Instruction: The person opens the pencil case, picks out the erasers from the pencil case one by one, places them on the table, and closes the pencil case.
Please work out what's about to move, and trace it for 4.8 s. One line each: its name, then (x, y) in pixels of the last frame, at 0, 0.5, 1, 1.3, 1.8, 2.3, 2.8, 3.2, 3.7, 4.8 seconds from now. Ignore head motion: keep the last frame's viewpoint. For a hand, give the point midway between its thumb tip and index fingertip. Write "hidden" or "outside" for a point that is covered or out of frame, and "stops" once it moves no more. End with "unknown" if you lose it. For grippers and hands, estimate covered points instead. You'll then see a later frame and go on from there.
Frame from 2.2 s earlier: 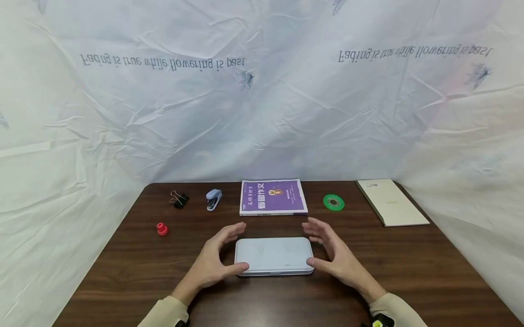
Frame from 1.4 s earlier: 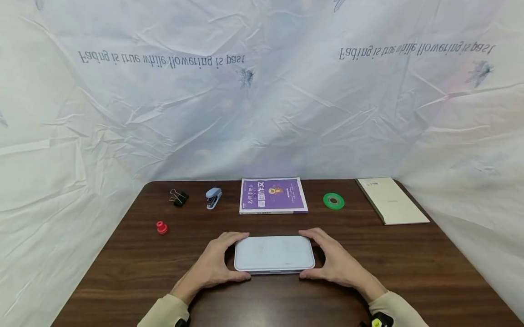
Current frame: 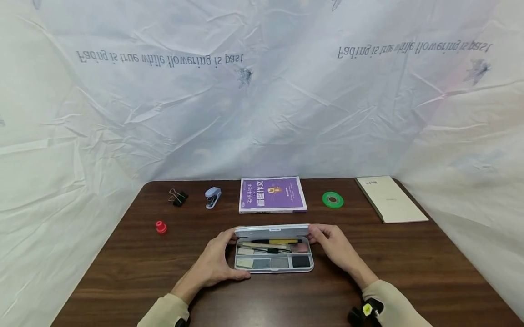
pale blue pencil case: (273, 250) (273, 242) (273, 239) stops
right hand: (307, 231) (308, 225) (309, 228) (309, 227) (316, 216) (303, 234) (300, 247) (299, 249) (298, 251) (303, 243)

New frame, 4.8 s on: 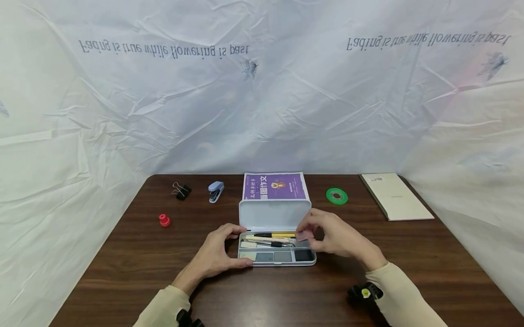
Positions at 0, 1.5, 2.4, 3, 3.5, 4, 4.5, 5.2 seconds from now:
pink eraser: (304, 235) (371, 228) (370, 232) stops
right hand: (306, 240) (374, 230) (373, 235) (375, 215) (348, 210) (318, 211) (286, 217) (253, 236)

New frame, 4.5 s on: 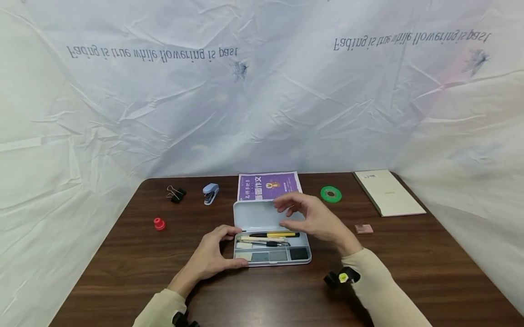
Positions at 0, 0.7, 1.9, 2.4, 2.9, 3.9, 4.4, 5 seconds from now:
white eraser: (244, 245) (244, 245) (243, 243) (243, 242) (246, 240) (283, 216) (331, 208) (346, 220)
right hand: (279, 216) (248, 236) (245, 241) (246, 246) (246, 242) (281, 221) (330, 211) (347, 223)

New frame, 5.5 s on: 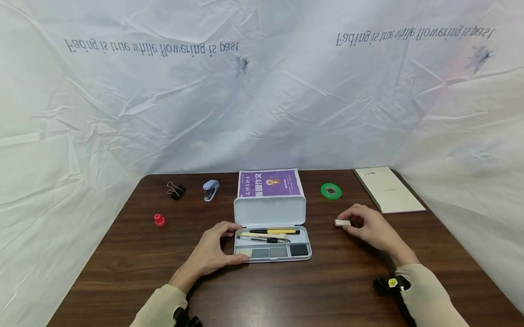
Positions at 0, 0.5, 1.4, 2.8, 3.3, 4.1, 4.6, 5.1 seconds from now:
black eraser: (299, 250) (299, 250) (299, 250) (299, 250) (298, 249) (301, 245) (310, 241) (310, 242)
right hand: (344, 226) (342, 228) (332, 218) (297, 252) (296, 253) (297, 251) (307, 246) (313, 246)

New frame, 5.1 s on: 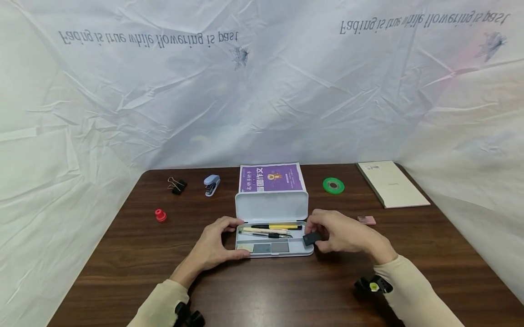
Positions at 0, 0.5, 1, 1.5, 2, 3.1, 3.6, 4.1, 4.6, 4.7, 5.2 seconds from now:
black eraser: (312, 238) (327, 221) (364, 217) (377, 230) (375, 234) stops
right hand: (315, 242) (330, 224) (367, 222) (381, 233) (378, 238) (376, 226) (357, 221) (321, 215) (288, 219) (282, 220) (262, 226)

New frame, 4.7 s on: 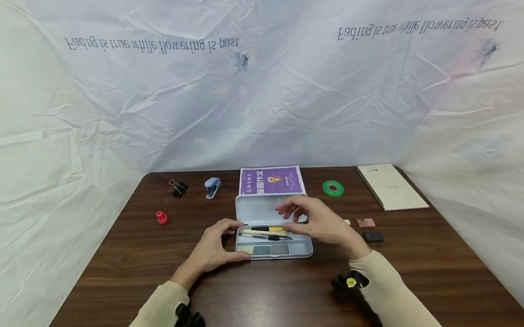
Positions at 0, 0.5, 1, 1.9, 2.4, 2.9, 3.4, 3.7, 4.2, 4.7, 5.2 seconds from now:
gray eraser: (280, 250) (280, 250) (280, 250) (279, 247) (279, 246) (286, 243) (289, 244) (287, 236) (309, 218) (341, 220) (349, 234)
right hand: (281, 222) (262, 227) (271, 244) (273, 252) (273, 249) (280, 247) (290, 247) (289, 240) (312, 222) (344, 224) (352, 237)

